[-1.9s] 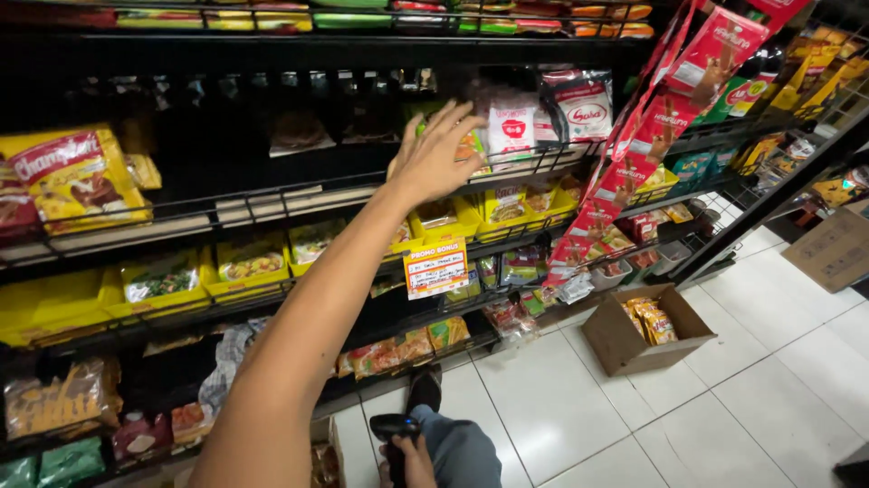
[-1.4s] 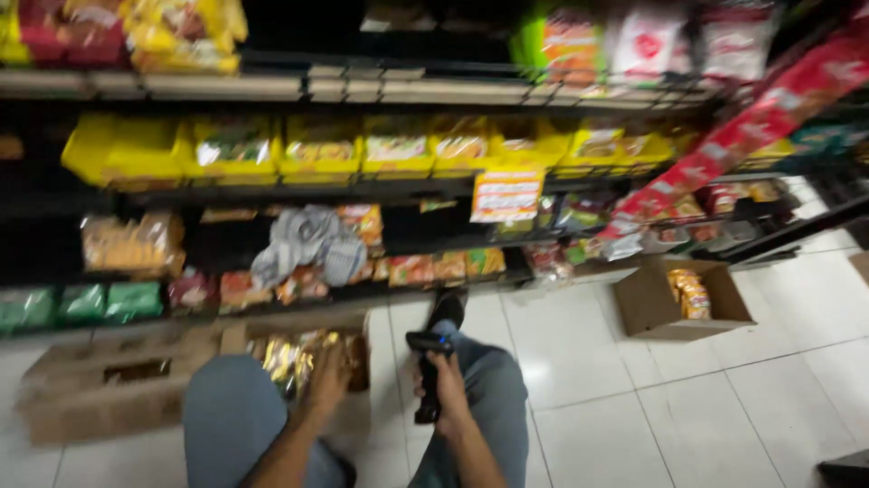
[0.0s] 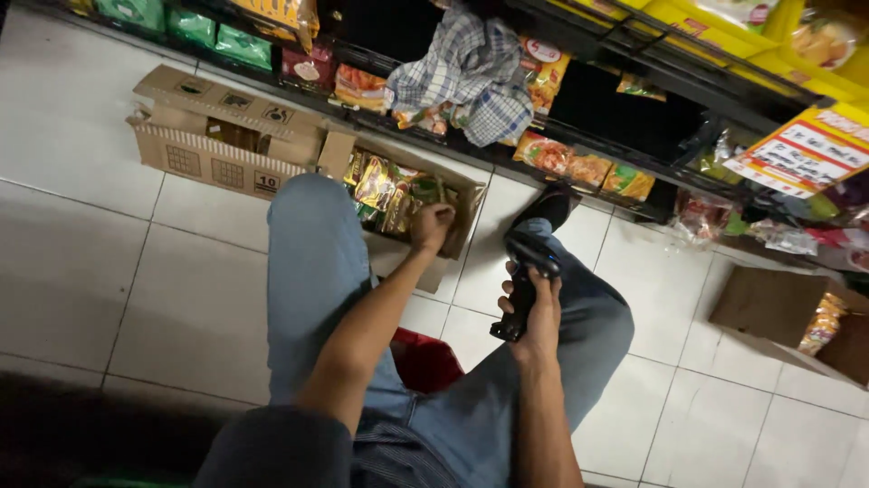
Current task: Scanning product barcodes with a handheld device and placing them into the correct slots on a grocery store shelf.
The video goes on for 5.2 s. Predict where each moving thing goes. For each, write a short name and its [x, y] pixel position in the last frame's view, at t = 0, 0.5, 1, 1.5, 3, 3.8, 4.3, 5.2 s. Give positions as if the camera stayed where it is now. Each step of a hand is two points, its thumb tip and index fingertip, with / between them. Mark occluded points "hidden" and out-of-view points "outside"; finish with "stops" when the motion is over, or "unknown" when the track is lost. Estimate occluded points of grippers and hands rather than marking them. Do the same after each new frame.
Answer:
black handheld barcode scanner: [528, 267] [536, 282] [541, 278] [557, 277] [500, 285] [544, 276] [529, 292] hidden
gold seasoning packet: [437, 197] [530, 225] [491, 281] [480, 263] [446, 189] [492, 235] [487, 212] outside
left hand: [451, 213]/[450, 208] [489, 210]/[498, 213] [492, 257]/[506, 264] [475, 245]/[501, 262] [460, 238]/[461, 217] [490, 284]/[493, 264] [487, 238]/[495, 229] outside
right hand: [532, 270]/[535, 256] [544, 267]/[554, 260] [524, 282]/[569, 267] [527, 284]/[580, 264] [488, 306]/[532, 269] [503, 294]/[571, 264] [488, 317]/[557, 271] unknown

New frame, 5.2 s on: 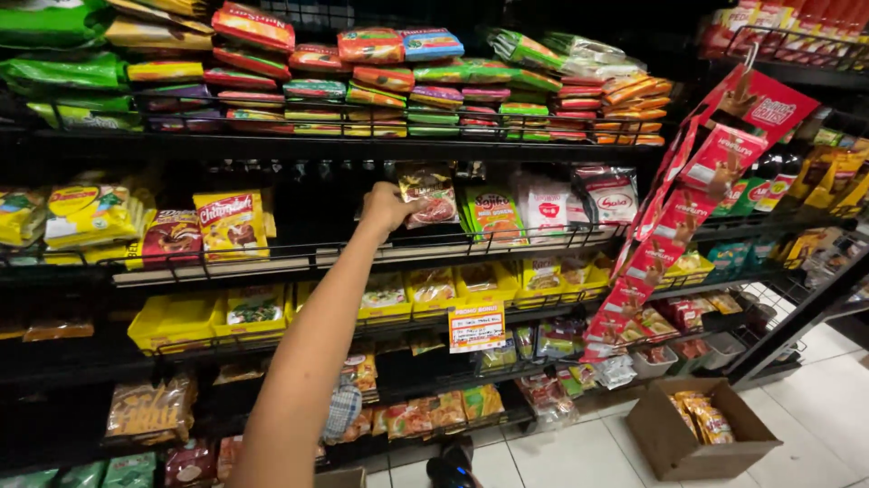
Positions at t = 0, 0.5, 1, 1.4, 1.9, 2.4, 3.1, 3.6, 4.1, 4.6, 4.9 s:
gold seasoning packet: [428, 195] [435, 209] [412, 238] stops
gold seasoning packet: hidden hidden hidden hidden outside outside outside [350, 482] outside outside outside
left hand: [426, 204]/[409, 199] [431, 218]/[411, 200] [413, 220]/[395, 218] [321, 419]/[323, 411] outside outside outside outside/[313, 487] outside outside outside

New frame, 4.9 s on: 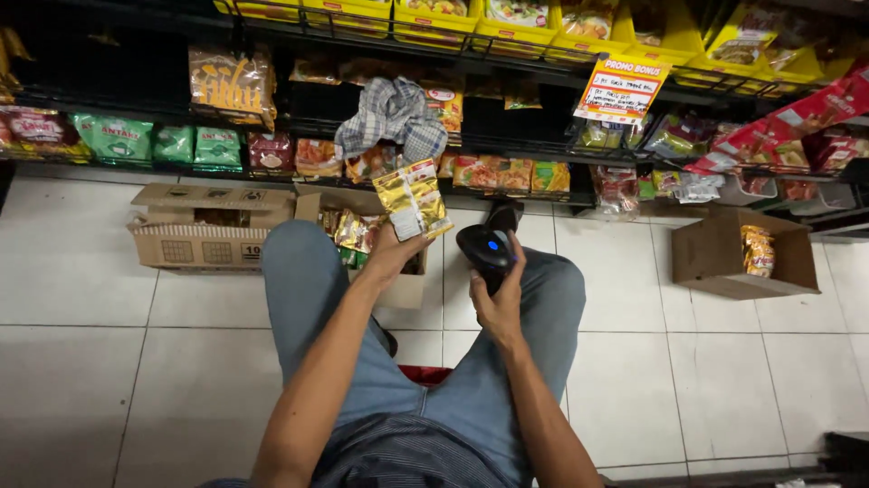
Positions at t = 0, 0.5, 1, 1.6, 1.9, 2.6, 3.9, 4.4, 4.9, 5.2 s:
black handheld barcode scanner: [486, 252] [474, 259] [508, 262] [500, 244] [484, 252] [523, 249] hidden hidden [495, 235] [504, 245]
gold seasoning packet: [413, 199] [416, 204] [438, 223] [468, 261] [451, 251] [476, 190] outside outside outside outside
left hand: [426, 236]/[429, 218] [427, 241]/[429, 219] [439, 258]/[442, 239] [464, 273]/[468, 253] [459, 259]/[475, 267] [483, 208]/[474, 192] outside outside outside [516, 102]/[531, 62]
right hand: [478, 274]/[516, 236] [467, 276]/[496, 238] [493, 261]/[511, 249] [480, 265]/[520, 234] [472, 273]/[512, 236] [509, 264]/[538, 246] unknown

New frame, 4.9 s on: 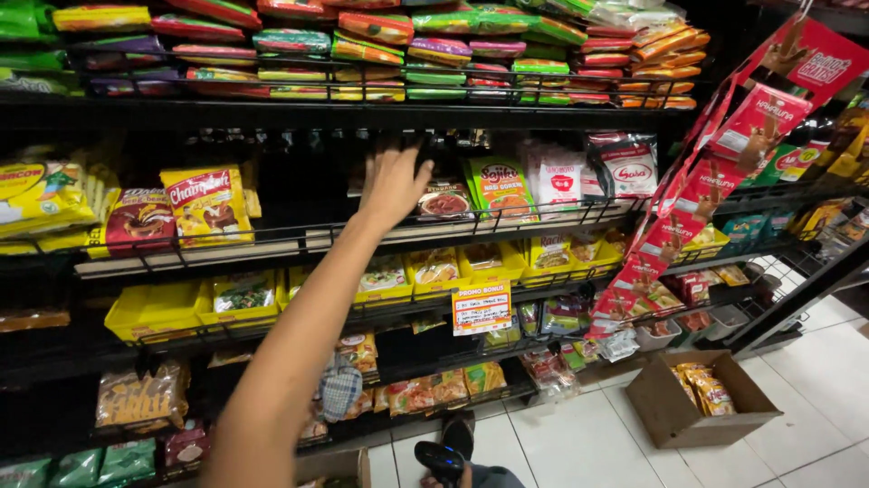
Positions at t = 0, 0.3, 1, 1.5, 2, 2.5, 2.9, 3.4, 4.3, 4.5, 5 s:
black handheld barcode scanner: [440, 461] [449, 471] outside outside outside outside outside outside outside outside outside
gold seasoning packet: hidden hidden outside outside [341, 483] outside outside outside [296, 481] stops
left hand: [440, 184]/[422, 153] [385, 353]/[385, 323] outside outside [316, 475]/[316, 478] outside outside outside outside/[297, 481] outside/[299, 482] outside/[299, 483]
right hand: [438, 482]/[448, 465] outside/[447, 474] outside outside outside outside/[410, 469] outside/[410, 475] outside outside outside outside

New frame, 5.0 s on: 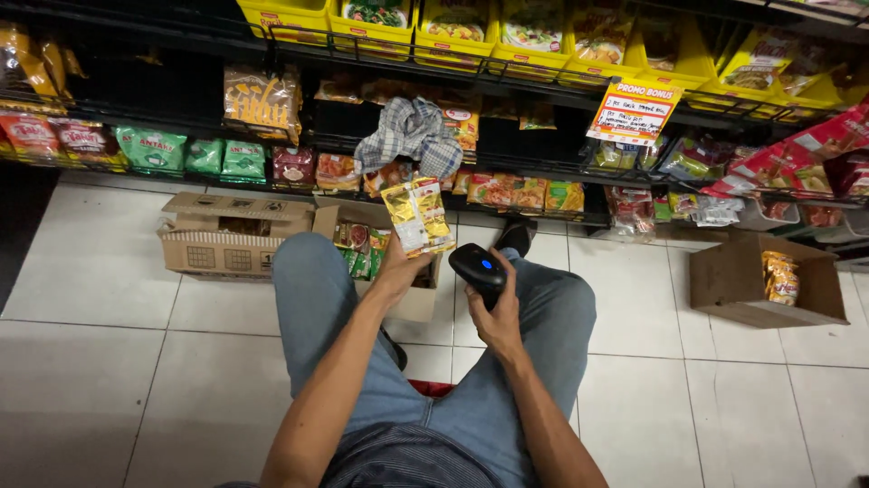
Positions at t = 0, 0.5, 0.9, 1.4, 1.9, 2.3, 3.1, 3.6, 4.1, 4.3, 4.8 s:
black handheld barcode scanner: [478, 271] [478, 272] [478, 270] [479, 270] [503, 265] [489, 246] [510, 265] [528, 265] [522, 268] [519, 263] [507, 261]
gold seasoning packet: [418, 218] [418, 219] [418, 219] [418, 218] [441, 234] [492, 277] [459, 286] [459, 252] [633, 5] outside outside
left hand: [432, 255]/[418, 216] [432, 256]/[418, 218] [432, 256]/[418, 220] [433, 256]/[418, 220] [432, 262]/[434, 244] [464, 298]/[487, 294] [441, 269]/[458, 263] [455, 238]/[459, 239] outside outside outside
right hand: [470, 287]/[494, 251] [470, 287]/[494, 251] [472, 288]/[494, 251] [471, 288]/[493, 251] [489, 277]/[512, 250] [511, 267]/[499, 250] [479, 279]/[526, 249] [500, 271]/[540, 252] [506, 272]/[539, 255] [503, 268]/[536, 251] [495, 263]/[527, 252]

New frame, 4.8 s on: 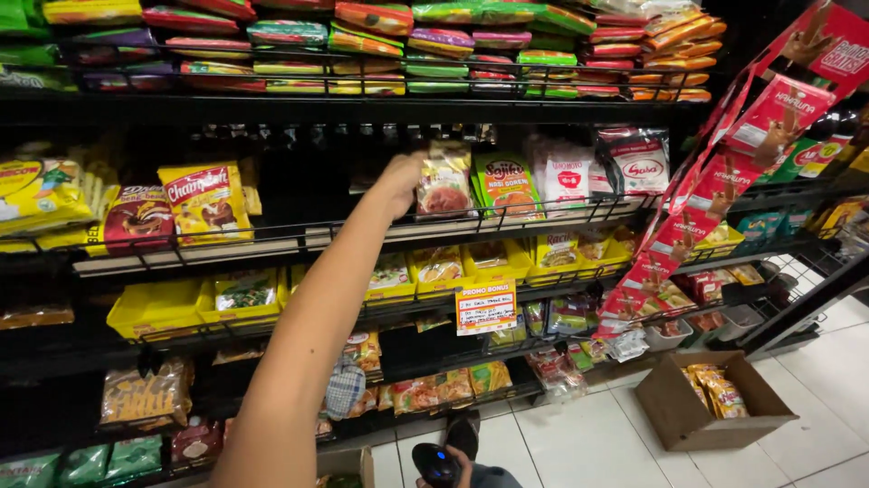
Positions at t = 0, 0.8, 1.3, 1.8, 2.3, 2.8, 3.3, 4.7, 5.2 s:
black handheld barcode scanner: [436, 464] [435, 466] [442, 467] [429, 481] [413, 477] stops
gold seasoning packet: hidden hidden hidden hidden [266, 487] [269, 482] [289, 485] [292, 463] [310, 452]
left hand: [429, 156]/[437, 158] [440, 214]/[421, 191] [399, 187]/[380, 187] [317, 417]/[315, 416] outside outside outside [248, 465]/[302, 462] [295, 466]/[328, 438]
right hand: [424, 471]/[453, 445] [425, 479]/[452, 451] [426, 485]/[454, 451] [421, 479]/[435, 461] [409, 475]/[418, 465] [403, 478]/[420, 451] [404, 475]/[418, 454] stops

